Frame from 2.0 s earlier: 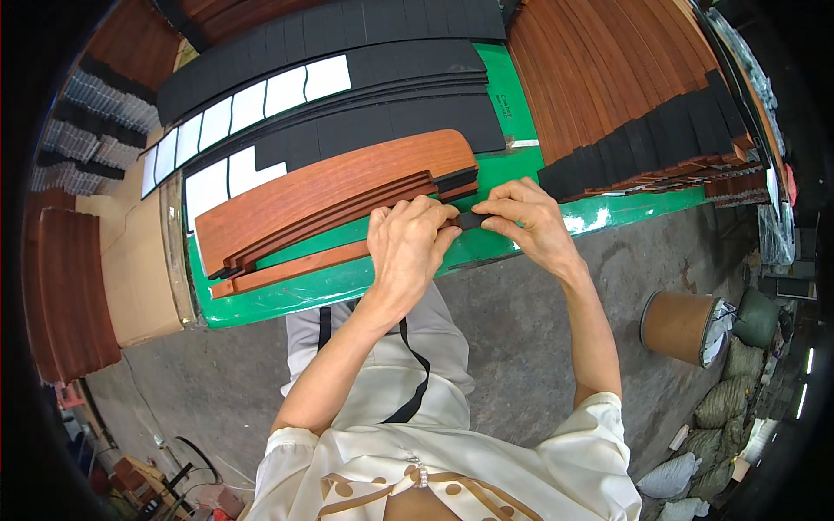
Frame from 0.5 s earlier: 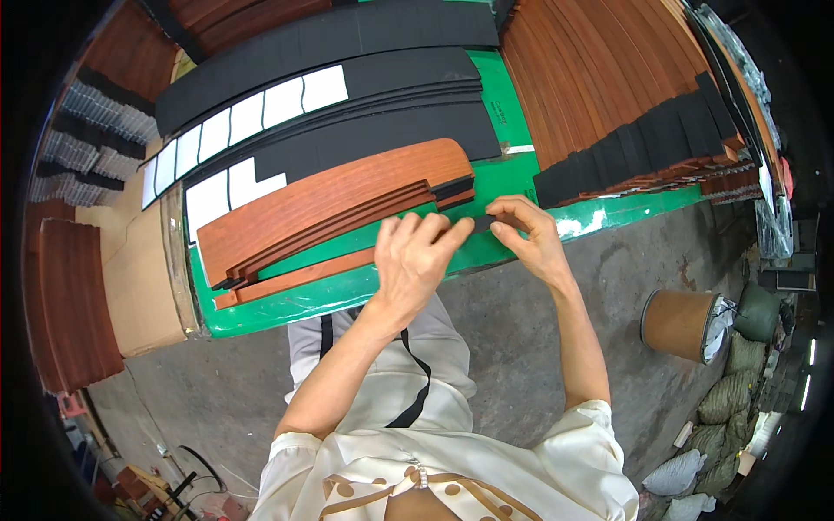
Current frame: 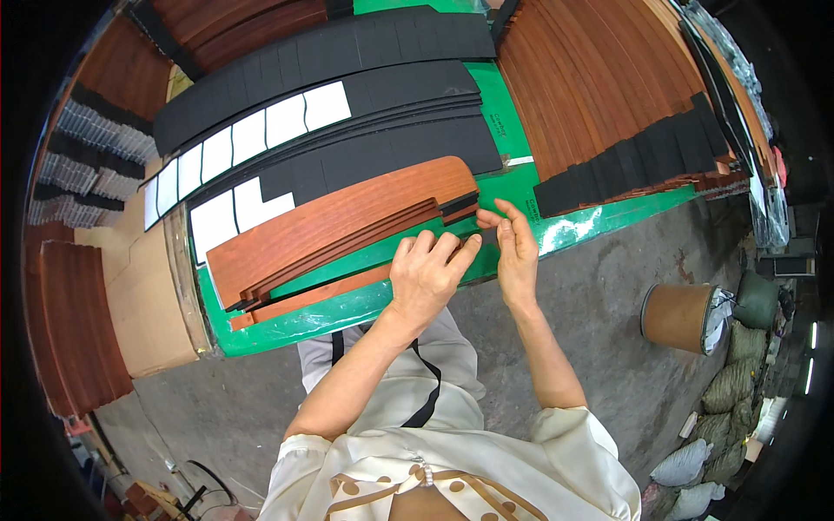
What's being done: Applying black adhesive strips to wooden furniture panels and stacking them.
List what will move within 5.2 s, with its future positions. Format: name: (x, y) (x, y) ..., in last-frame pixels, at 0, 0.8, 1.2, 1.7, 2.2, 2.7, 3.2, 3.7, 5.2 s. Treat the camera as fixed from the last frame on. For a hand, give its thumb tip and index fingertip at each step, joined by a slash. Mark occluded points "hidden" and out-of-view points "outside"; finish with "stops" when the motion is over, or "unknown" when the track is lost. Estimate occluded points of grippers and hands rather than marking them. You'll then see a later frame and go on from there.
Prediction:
reddish-brown wooden panel: (362, 279) (361, 277) (360, 279) (359, 279) (359, 278) (360, 279) (360, 277) (361, 276) (345, 287)
left hand: (459, 255)/(472, 241) (461, 249)/(472, 239) (461, 252)/(473, 240) (464, 252)/(473, 241) (463, 251)/(472, 240) (461, 251)/(472, 239) (461, 251)/(474, 237) (459, 249)/(470, 236) (432, 292)/(446, 249)
right hand: (498, 222)/(496, 204) (497, 238)/(500, 219) (499, 241)/(503, 224) (501, 234)/(505, 229) (497, 227)/(512, 224) (504, 227)/(520, 227) (501, 225)/(519, 224) (509, 215)/(514, 207) (392, 116)/(393, 110)

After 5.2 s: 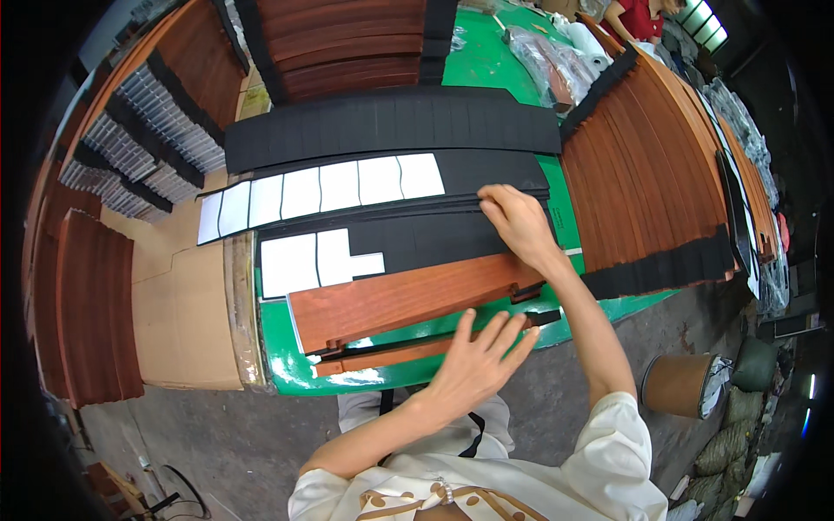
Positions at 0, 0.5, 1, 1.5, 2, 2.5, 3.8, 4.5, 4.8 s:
black adhesive strip: hidden hidden hidden (461, 194) (469, 218) (422, 359) (346, 361) stops
left hand: (500, 358)/(523, 325) (314, 249)/(303, 215) (323, 244)/(309, 210) (308, 246)/(297, 217) (341, 269)/(331, 243) (417, 365)/(403, 361) (338, 373)/(322, 351) stops
right hand: (486, 203)/(485, 197) (454, 190)/(466, 179) (464, 180)/(467, 176) (464, 206)/(457, 190) (472, 215)/(474, 210) (442, 359)/(430, 346) (362, 373)/(351, 360) stops

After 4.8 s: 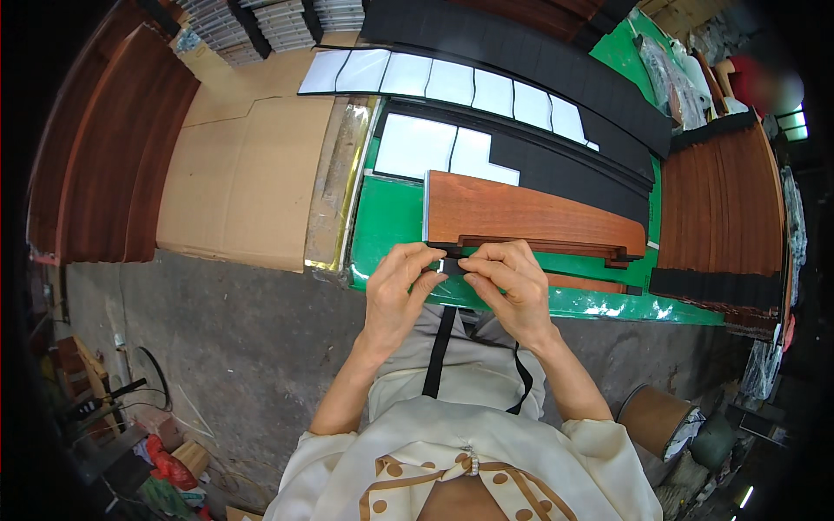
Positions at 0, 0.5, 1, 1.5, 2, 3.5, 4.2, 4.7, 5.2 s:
reddish-brown wooden panel: (554, 281) (525, 280) (542, 272) (543, 271) (515, 306) (549, 204) stops
reddish-brown wooden panel: hidden hidden hidden (84, 127) (84, 127) (84, 127) (94, 117) (231, 148) (500, 196)
left hand: (439, 275)/(437, 252) (436, 278)/(440, 255) (442, 267)/(443, 246) (459, 277)/(434, 251) (402, 329)/(380, 294) (172, 180)/(153, 154) (87, 163)/(73, 172) (255, 219)/(237, 201) (490, 326)/(470, 292)
right hand: (469, 279)/(465, 262) (529, 272)/(528, 256) (630, 283)/(631, 269) (628, 277)/(631, 269) (619, 313)/(623, 300) (663, 239)/(664, 229) (629, 237)/(626, 236) (524, 262)/(517, 259) (476, 306)/(532, 231)

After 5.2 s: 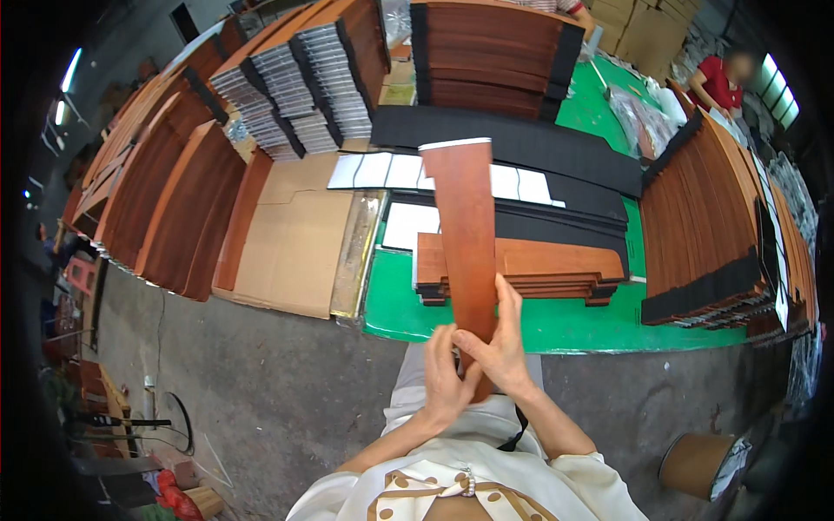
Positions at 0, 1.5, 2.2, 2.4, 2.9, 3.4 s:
reddish-brown wooden panel: (469, 254) (525, 322) (529, 317) stops
left hand: (477, 361)/(453, 329) (438, 333)/(428, 307) unknown
right hand: (453, 335)/(493, 275) (537, 335)/(536, 312) (464, 380)/(456, 375) (437, 399)/(430, 397) (430, 390)/(424, 387) (433, 387)/(427, 384)

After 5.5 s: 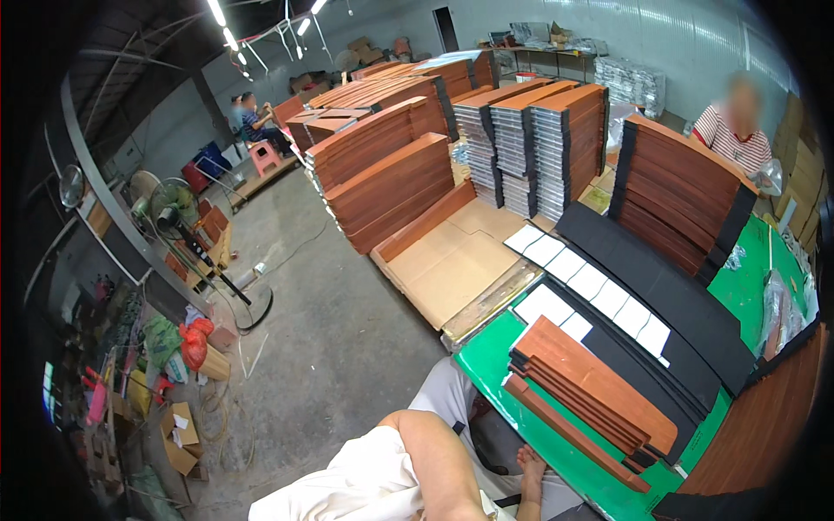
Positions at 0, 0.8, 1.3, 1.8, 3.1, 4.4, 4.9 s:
black adhesive strip: hidden hidden (675, 343) (673, 345) (542, 435) (522, 380) (521, 380)
left hand: outside outside (591, 333)/(599, 325) (602, 349)/(612, 339) (527, 439)/(534, 426) (513, 392)/(517, 375) (513, 394)/(517, 377)
right hand: (526, 450)/(525, 447) (560, 475)/(561, 459) (678, 365)/(678, 357) (667, 364)/(672, 365) (535, 447)/(545, 432) (525, 401)/(531, 385) (524, 401)/(529, 385)

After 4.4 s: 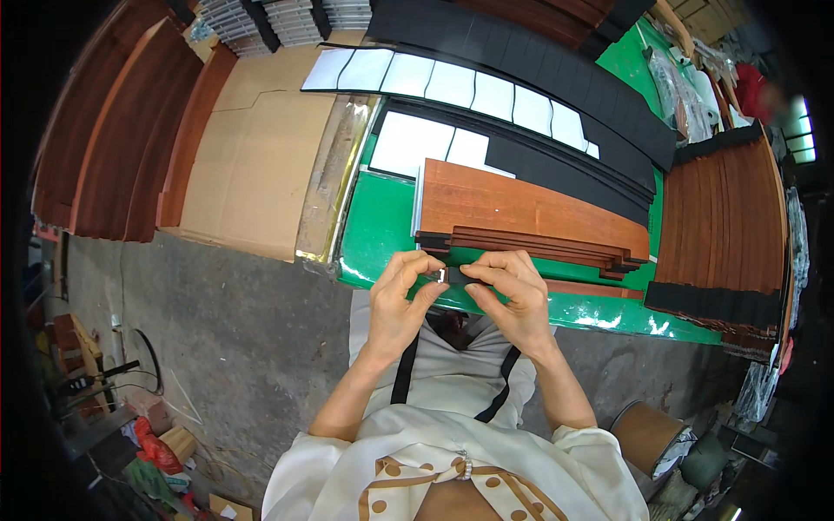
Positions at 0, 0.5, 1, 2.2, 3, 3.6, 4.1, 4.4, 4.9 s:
black adhesive strip: hidden hidden hidden (498, 168) (496, 167) (593, 150) (602, 295) (599, 325) (621, 293)
left hand: (444, 286)/(435, 264) (446, 287)/(437, 266) (448, 283)/(435, 262) (395, 165)/(410, 140) (392, 175)/(409, 161) (393, 163)/(399, 147) (584, 306)/(609, 294) (585, 332)/(604, 319) (603, 301)/(615, 286)
right hand: (470, 290)/(468, 270) (468, 291)/(465, 272) (498, 275)/(500, 247) (512, 167)/(490, 155) (504, 165)/(481, 142) (608, 156)/(606, 160) (615, 297)/(602, 289) (594, 338)/(612, 315) (627, 304)/(633, 289)

